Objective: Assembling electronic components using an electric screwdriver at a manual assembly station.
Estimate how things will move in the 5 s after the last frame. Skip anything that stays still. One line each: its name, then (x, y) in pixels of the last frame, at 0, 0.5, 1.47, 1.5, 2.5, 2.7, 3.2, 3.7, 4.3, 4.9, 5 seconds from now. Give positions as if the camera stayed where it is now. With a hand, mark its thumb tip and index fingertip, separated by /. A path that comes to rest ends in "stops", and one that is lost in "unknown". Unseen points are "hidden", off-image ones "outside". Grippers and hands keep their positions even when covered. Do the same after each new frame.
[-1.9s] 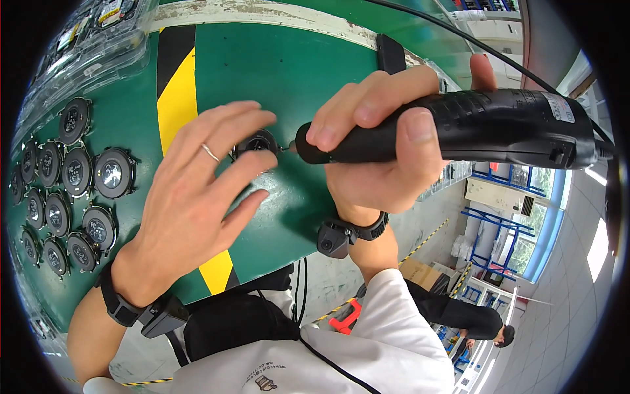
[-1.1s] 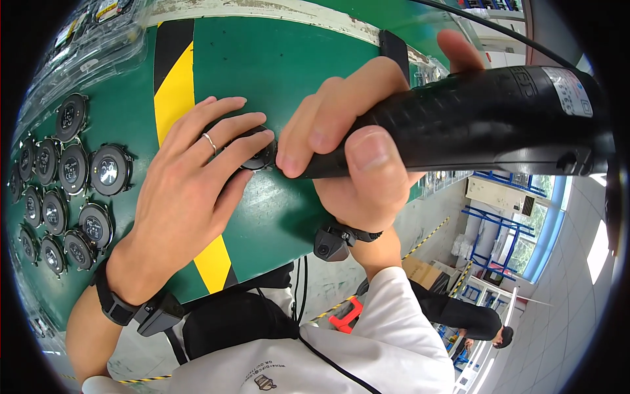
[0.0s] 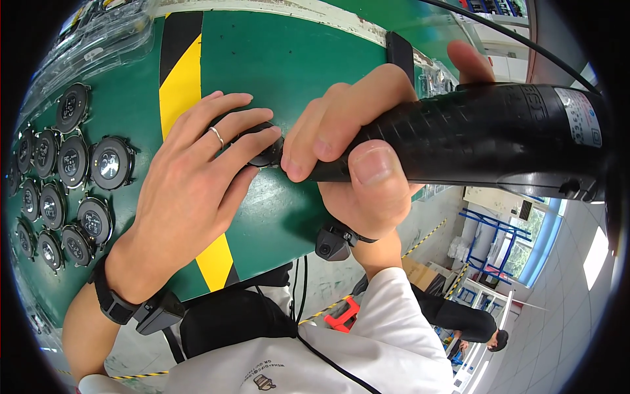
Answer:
black electric screwdriver: (458, 136) (464, 174) (447, 101) (448, 100) (367, 35) (373, 57) (383, 64) stops
round black watch body: (262, 146) (263, 145) (258, 143) (258, 143) (258, 143) (266, 168) (253, 172) (311, 168) (317, 167) (319, 151) (307, 158)
left hand: (245, 169)/(259, 137) (244, 169)/(260, 139) (231, 135)/(243, 118) (230, 139)/(239, 125) (244, 163)/(260, 111) (255, 187)/(276, 146) (251, 144)/(247, 129) (250, 134)/(245, 139) (259, 143)/(246, 151) (266, 134)/(256, 138) (264, 143)/(254, 140)
right hand: (330, 147)/(396, 42) (327, 184)/(418, 41) (436, 90)/(474, 36) (430, 88)/(471, 33) (344, 39)/(384, 24) (361, 55)/(391, 42) (265, 167)/(255, 140) (304, 167)/(306, 157) (306, 168)/(321, 173) (311, 152)/(325, 154) (301, 159)/(317, 159)

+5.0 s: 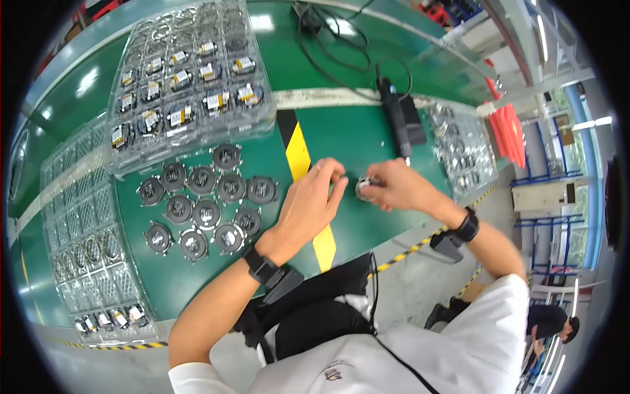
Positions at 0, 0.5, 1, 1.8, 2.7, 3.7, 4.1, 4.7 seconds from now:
round black watch body: (368, 188) (355, 191) (347, 178) (322, 230) (291, 289) (118, 285) (124, 285) (124, 285)
thin metal ring: hidden hidden hidden hidden (292, 275) (304, 252) (300, 253) (80, 217)
left hand: (347, 177)/(340, 178) (342, 193)/(332, 195) (332, 168)/(329, 173) (315, 241)/(319, 240) (299, 304)/(282, 265) (125, 281)/(112, 266) (224, 267)/(216, 251) (81, 213)/(78, 213)
right hand: (365, 188)/(374, 188) (346, 190)/(352, 185) (353, 192)/(346, 183) (318, 232)/(315, 217) (291, 271)/(280, 249) (302, 244)/(294, 242) (303, 247)/(289, 224) (308, 240)/(296, 214)

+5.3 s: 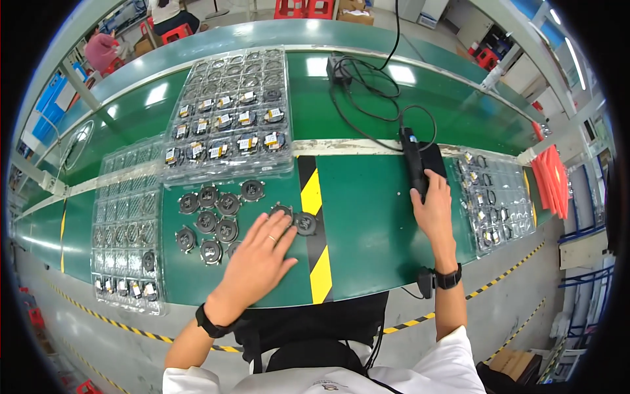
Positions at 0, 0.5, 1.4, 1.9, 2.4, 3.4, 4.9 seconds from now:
black electric screwdriver: (414, 165) (418, 134) (430, 165) (425, 166) (424, 166) (431, 166) (425, 176)
round black watch body: (305, 224) (335, 215) (368, 224) (368, 225) (368, 225) (360, 226) (368, 230)
left hand: (294, 259)/(296, 229) (351, 268)/(352, 228) (353, 266)/(370, 239) (354, 265)/(368, 239) (354, 263)/(369, 238) (344, 240)/(353, 214) (347, 259)/(364, 238)
right hand: (419, 190)/(425, 174) (421, 148)/(414, 138) (392, 174)/(417, 137) (381, 180)/(404, 144) (380, 181)/(402, 152) (392, 175)/(414, 140) (390, 176)/(427, 140)

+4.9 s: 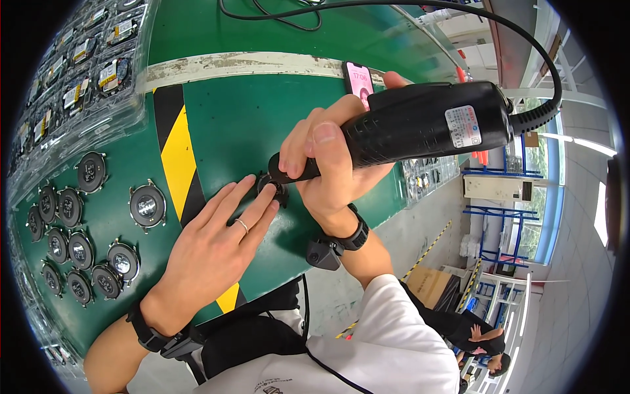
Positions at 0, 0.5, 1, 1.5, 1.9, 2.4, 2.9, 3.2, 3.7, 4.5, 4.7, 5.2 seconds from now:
black electric screwdriver: (394, 128) (396, 131) (395, 130) (399, 132) (408, 134) (392, 111) (315, 69) (255, 66) (265, 36) (423, 121) (410, 126) (407, 122)
round black watch body: (272, 189) (272, 189) (272, 190) (272, 189) (272, 187) (263, 193) (263, 193) hidden hidden (276, 185) (257, 183) (264, 183)
right hand: (325, 121)/(392, 64) (331, 121)/(396, 65) (312, 123)/(366, 67) (305, 128)/(347, 90) (356, 119)/(391, 73) (330, 113)/(353, 64) (284, 86)/(326, 58) (239, 86)/(298, 39) (270, 60)/(290, 32) (442, 156)/(374, 80) (454, 167)/(369, 70) (446, 167)/(356, 70)

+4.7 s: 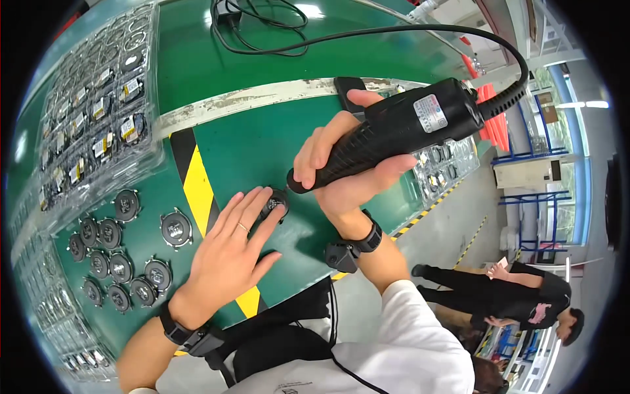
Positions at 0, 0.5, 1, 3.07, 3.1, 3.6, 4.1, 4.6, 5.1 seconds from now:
black electric screwdriver: (386, 133) (374, 134) (371, 140) (364, 152) (364, 151) (371, 138) (341, 113) (356, 115) (358, 118)
round black watch body: (274, 205) (280, 204) (281, 205) (287, 207) stops
left hand: (275, 254)/(280, 208) (279, 255)/(289, 207) (279, 255)/(290, 209) (278, 252)/(291, 215) (278, 252)/(291, 215) (277, 251)/(282, 203) (281, 259)/(294, 211) stops
right hand: (433, 164)/(343, 88) (418, 166)/(332, 91) (413, 180)/(331, 116) (423, 191)/(331, 110) (425, 192)/(333, 109) (448, 149)/(359, 90) (380, 84)/(322, 84) (405, 93)/(339, 83) (409, 101)/(343, 84)

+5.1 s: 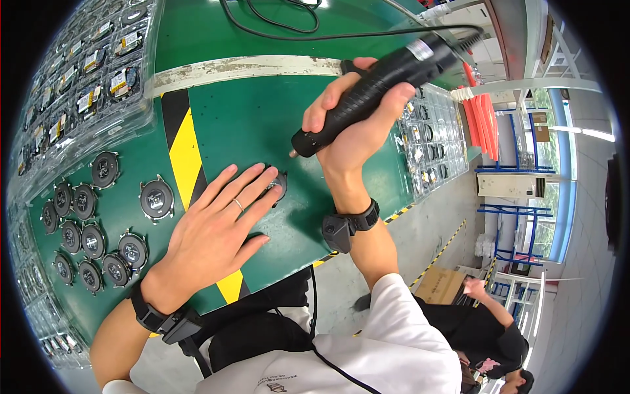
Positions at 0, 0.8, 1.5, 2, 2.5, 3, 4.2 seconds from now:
black electric screwdriver: (369, 94) (365, 89) (344, 79) (320, 95) stops
round black watch body: (273, 185) (271, 185) hidden hidden (324, 142) (342, 193) (357, 190)
left hand: (261, 240)/(281, 189) (248, 206)/(249, 152) (282, 211)/(276, 193) (273, 181)/(254, 179) (283, 190)/(268, 192) (286, 189)/(275, 191) (298, 195)/(286, 193)
right hand: (420, 87)/(351, 61) (413, 71)/(358, 58) (338, 79)/(349, 65) (279, 173)/(271, 165) (325, 142)/(318, 126) (335, 184)/(337, 186) (347, 190)/(353, 187)

